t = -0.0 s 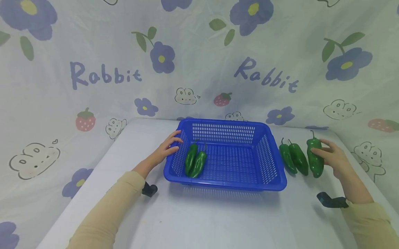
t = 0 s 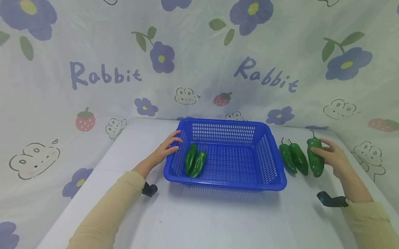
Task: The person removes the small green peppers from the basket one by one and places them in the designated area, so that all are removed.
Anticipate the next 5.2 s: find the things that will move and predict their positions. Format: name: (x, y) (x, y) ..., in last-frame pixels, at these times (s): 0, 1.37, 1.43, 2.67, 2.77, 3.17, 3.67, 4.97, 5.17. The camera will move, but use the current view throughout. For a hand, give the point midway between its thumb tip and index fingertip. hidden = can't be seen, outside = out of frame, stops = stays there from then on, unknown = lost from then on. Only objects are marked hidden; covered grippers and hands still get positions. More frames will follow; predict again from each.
small green pepper: (315, 157) (311, 156) (311, 156) (310, 159) (309, 159) (305, 155) stops
right hand: (313, 143) (308, 146) (308, 146) (309, 147) (309, 147) (310, 140) (302, 124) (231, 127) (223, 133)

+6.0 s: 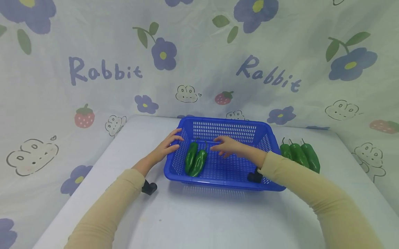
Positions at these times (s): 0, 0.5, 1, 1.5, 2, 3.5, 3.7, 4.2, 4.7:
small green pepper: (199, 163) (199, 163) (199, 163) (198, 163) (197, 162) (203, 154) (204, 152) (209, 145) (221, 138)
right hand: (205, 146) (199, 152) (196, 155) (192, 154) (189, 154) (196, 142) (197, 140) (204, 131) (218, 124)

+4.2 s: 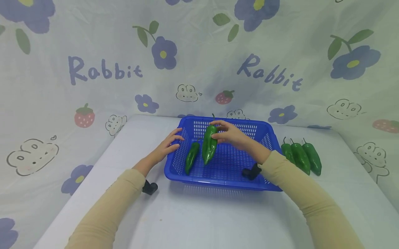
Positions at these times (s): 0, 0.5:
small green pepper: (209, 145) (221, 138)
right hand: (205, 130) (218, 123)

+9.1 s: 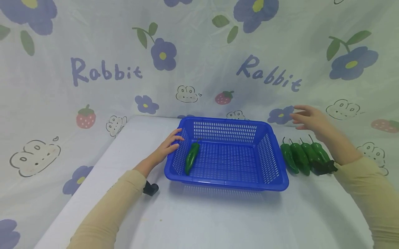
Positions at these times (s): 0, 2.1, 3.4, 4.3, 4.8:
right hand: (288, 110) (206, 133) (191, 146) (185, 150) (183, 150)

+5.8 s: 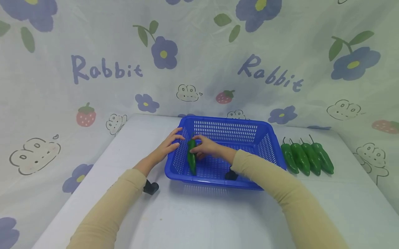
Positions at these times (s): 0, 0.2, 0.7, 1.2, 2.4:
small green pepper: (192, 156) (194, 155) (205, 145) (212, 136) (252, 118)
right hand: (184, 146) (187, 144) (200, 134) (208, 124) (250, 104)

